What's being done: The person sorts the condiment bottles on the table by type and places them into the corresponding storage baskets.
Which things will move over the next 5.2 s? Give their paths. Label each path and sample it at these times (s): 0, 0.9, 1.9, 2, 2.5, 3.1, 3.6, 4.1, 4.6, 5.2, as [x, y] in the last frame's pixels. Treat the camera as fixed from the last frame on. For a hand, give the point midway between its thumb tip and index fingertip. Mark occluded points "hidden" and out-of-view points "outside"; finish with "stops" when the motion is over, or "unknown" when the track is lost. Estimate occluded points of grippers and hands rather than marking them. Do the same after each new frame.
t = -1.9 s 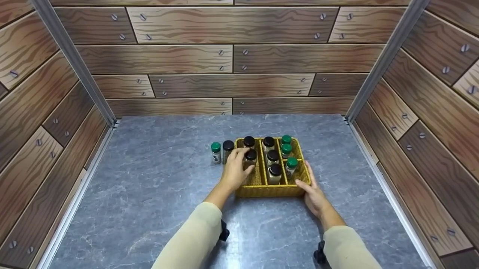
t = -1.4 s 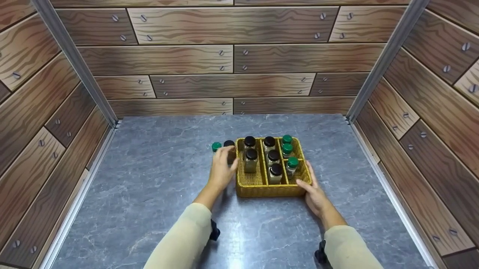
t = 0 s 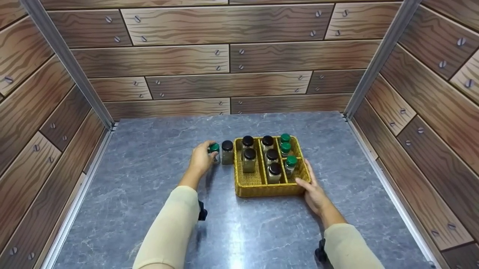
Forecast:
green-capped spice bottle: [215, 153] [212, 160] [237, 159] [242, 159] [267, 161] [289, 161] [293, 170] [295, 172] [294, 173] [299, 173]
left hand: [224, 150] [222, 156] [245, 154] [250, 154] [275, 156] [296, 156] [302, 166] [305, 168] [303, 172] [302, 172]

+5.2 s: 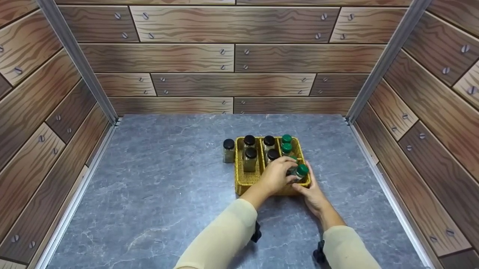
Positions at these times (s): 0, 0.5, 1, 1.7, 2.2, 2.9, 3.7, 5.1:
black-capped spice jar: [228, 151] [228, 151] [228, 151] [228, 151] [228, 151] [227, 148] [227, 149] [225, 162]
left hand: [302, 173] [303, 174] [297, 167] [252, 162] [232, 157] [238, 146] [240, 148] [241, 155]

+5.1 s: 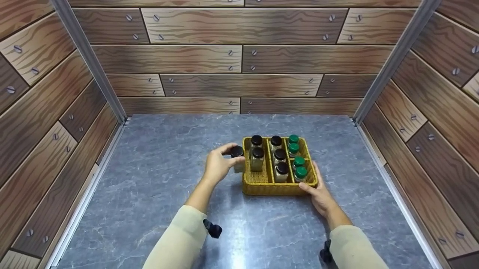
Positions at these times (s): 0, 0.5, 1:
black-capped spice jar: [238, 159] [254, 165] [259, 172]
left hand: [249, 155] [265, 160] [271, 170]

